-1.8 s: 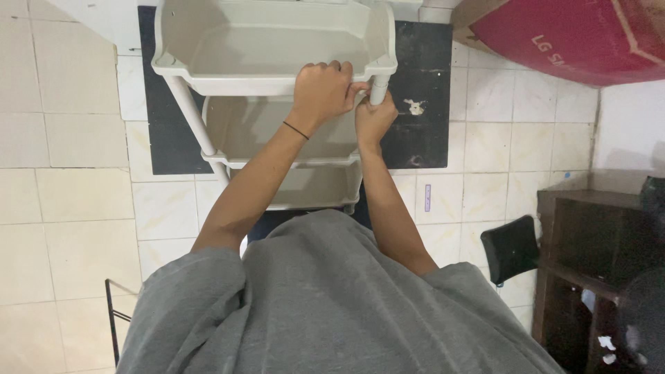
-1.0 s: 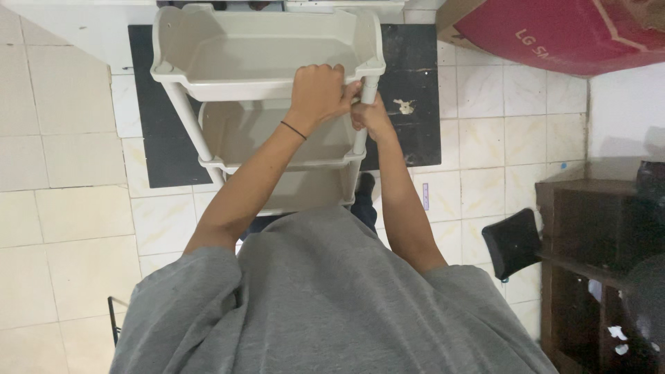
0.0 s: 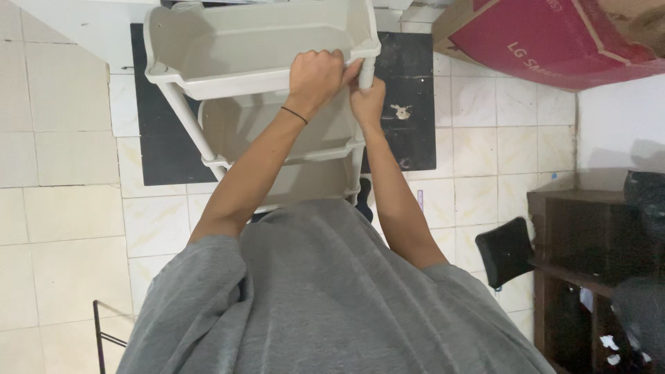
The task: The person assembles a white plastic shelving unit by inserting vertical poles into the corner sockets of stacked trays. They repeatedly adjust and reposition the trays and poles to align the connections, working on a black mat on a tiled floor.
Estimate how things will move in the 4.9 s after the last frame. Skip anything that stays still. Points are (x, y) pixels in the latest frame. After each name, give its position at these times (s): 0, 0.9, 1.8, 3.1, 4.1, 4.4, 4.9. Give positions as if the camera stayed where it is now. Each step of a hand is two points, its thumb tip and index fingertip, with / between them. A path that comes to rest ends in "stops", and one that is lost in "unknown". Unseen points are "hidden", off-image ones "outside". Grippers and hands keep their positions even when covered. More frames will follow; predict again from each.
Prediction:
white plastic three-tier shelving unit: (270, 110) (272, 106) (271, 103) (245, 114) (238, 117) (242, 116) (243, 113)
left hand: (361, 63)/(332, 72) (363, 60)/(334, 68) (154, 69)/(192, 84) (189, 79)/(191, 80) (183, 85)/(180, 88) (195, 93)/(197, 94) (195, 88)/(193, 87)
right hand: (353, 79)/(353, 80) (354, 93)/(351, 92) (350, 93)/(350, 91) (165, 72)/(168, 47) (135, 65)/(172, 63) (137, 66)/(172, 64) (140, 64)/(175, 60)

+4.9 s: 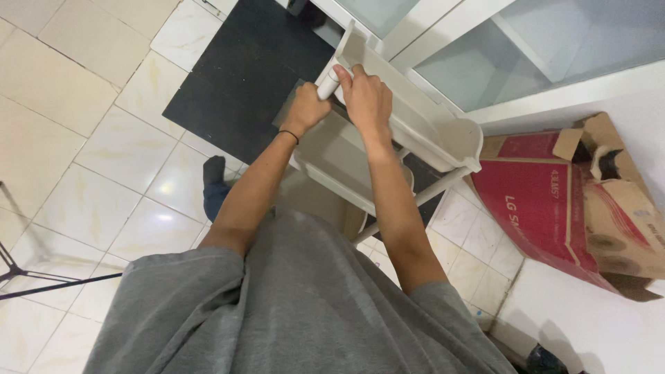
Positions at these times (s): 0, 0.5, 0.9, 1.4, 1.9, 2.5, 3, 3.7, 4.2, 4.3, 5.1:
white plastic three-tier shelving unit: (359, 145) (363, 148) (362, 150) (368, 147) (365, 150) (369, 147) (379, 156) (387, 152) (381, 158) stops
left hand: (330, 100)/(325, 97) (334, 93)/(327, 84) (339, 104)/(336, 102) (340, 105)/(337, 108) (340, 111)/(338, 107) (340, 103)/(336, 107) (346, 101)/(341, 101) (348, 107)/(342, 110) (346, 103)/(338, 96) (346, 102)/(339, 96) (343, 107)/(338, 111)
right hand: (338, 69)/(353, 81) (338, 68)/(353, 80) (342, 73)/(356, 87) (349, 69)/(362, 83) (348, 72)/(362, 88) (348, 74)/(361, 87) (354, 78)/(366, 89) (361, 78)/(373, 92) (360, 78)/(367, 89) (360, 79)/(366, 91) (354, 78)/(364, 92)

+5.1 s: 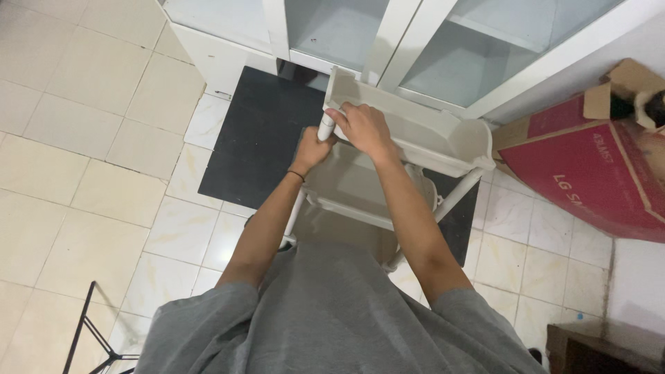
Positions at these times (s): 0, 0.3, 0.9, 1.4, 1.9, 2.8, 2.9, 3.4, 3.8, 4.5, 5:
white plastic three-tier shelving unit: (378, 175) (379, 172) (376, 174) (374, 175) (370, 174) (377, 167) (379, 166) (377, 166) (379, 167) (388, 151) (383, 168)
left hand: (335, 138)/(332, 142) (333, 130)/(330, 132) (336, 143)/(331, 143) (336, 146)/(328, 147) (334, 147)/(327, 151) (323, 149)/(317, 154) (323, 150)/(317, 154) (317, 158)/(310, 160) (316, 163)/(311, 169) (317, 154)/(318, 151) (313, 191)/(313, 187)
right hand: (328, 111)/(344, 119) (328, 108)/(344, 115) (330, 110)/(344, 115) (330, 111)/(344, 116) (332, 108)/(344, 115) (470, 179)/(467, 176) (460, 180)/(452, 178) (427, 199)/(428, 198) (419, 210)/(426, 198) (429, 208)/(430, 203) (411, 225)/(417, 219)

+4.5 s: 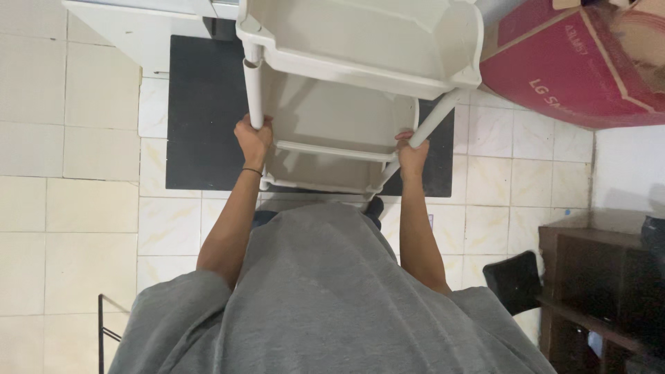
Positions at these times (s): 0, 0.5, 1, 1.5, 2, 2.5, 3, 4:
white plastic three-tier shelving unit: (341, 96) (344, 113) (350, 120) (353, 122) (343, 115) (340, 122) (337, 83) (332, 75)
left hand: (265, 121)/(265, 118) (277, 159)/(276, 155) (256, 160)/(264, 160) (270, 116)/(280, 114) (273, 146)/(271, 143) (297, 180)/(289, 169) (307, 163)/(304, 162) (293, 146)/(287, 130)
right hand: (402, 144)/(400, 139) (388, 166)/(392, 158) (390, 176)/(397, 169) (371, 188)/(369, 179) (390, 154)/(392, 146) (401, 141)/(400, 122) (400, 69)/(389, 58) (325, 161)/(297, 148)

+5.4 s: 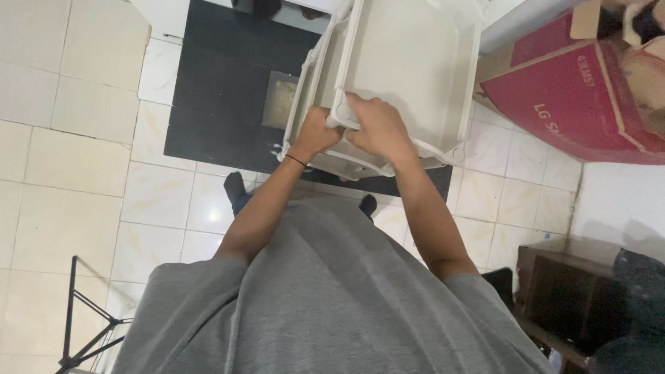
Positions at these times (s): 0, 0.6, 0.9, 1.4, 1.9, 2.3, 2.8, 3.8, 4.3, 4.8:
left hand: (342, 125)/(340, 124) (374, 137)/(375, 128) (382, 146)/(380, 135) (389, 141)/(386, 137) (394, 152)/(387, 148) (407, 135)/(406, 125) (402, 135)/(402, 129) (405, 127)/(406, 116) (390, 146)/(390, 142) (384, 148)/(382, 143)
right hand: (350, 133)/(344, 99) (388, 142)/(402, 104) (395, 115)/(434, 92) (424, 96)/(444, 86) (434, 97)/(442, 83) (439, 89)/(442, 77) (435, 104)/(447, 77) (435, 95)/(449, 68) (436, 107)/(442, 74) (423, 113)/(434, 77)

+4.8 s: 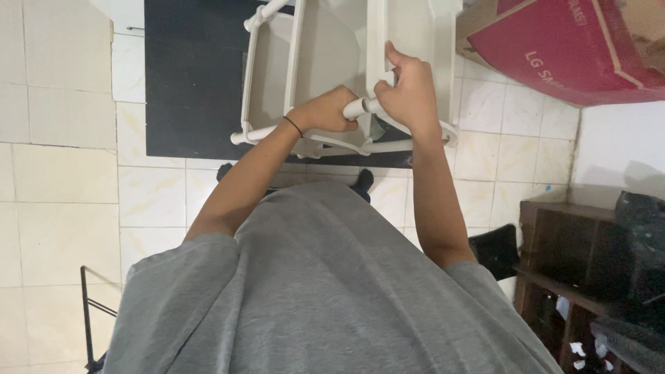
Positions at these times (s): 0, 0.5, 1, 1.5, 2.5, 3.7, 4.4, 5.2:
white plastic three-tier shelving unit: (345, 69) (346, 70) (336, 70) (339, 68) (320, 65) (326, 48) stops
left hand: (351, 127)/(349, 122) (348, 122)/(346, 117) (335, 143)/(335, 138) (345, 158)/(347, 142) (316, 0)/outside (370, 60)/(341, 42) (341, 70)/(341, 62) (346, 58)/(347, 55)
right hand: (383, 83)/(389, 42) (365, 94)/(373, 47) (339, 73)/(363, 45) (342, 58)/(349, 39) (350, 94)/(342, 68) outside (353, 23)/(350, 3) (353, 24)/(352, 5)

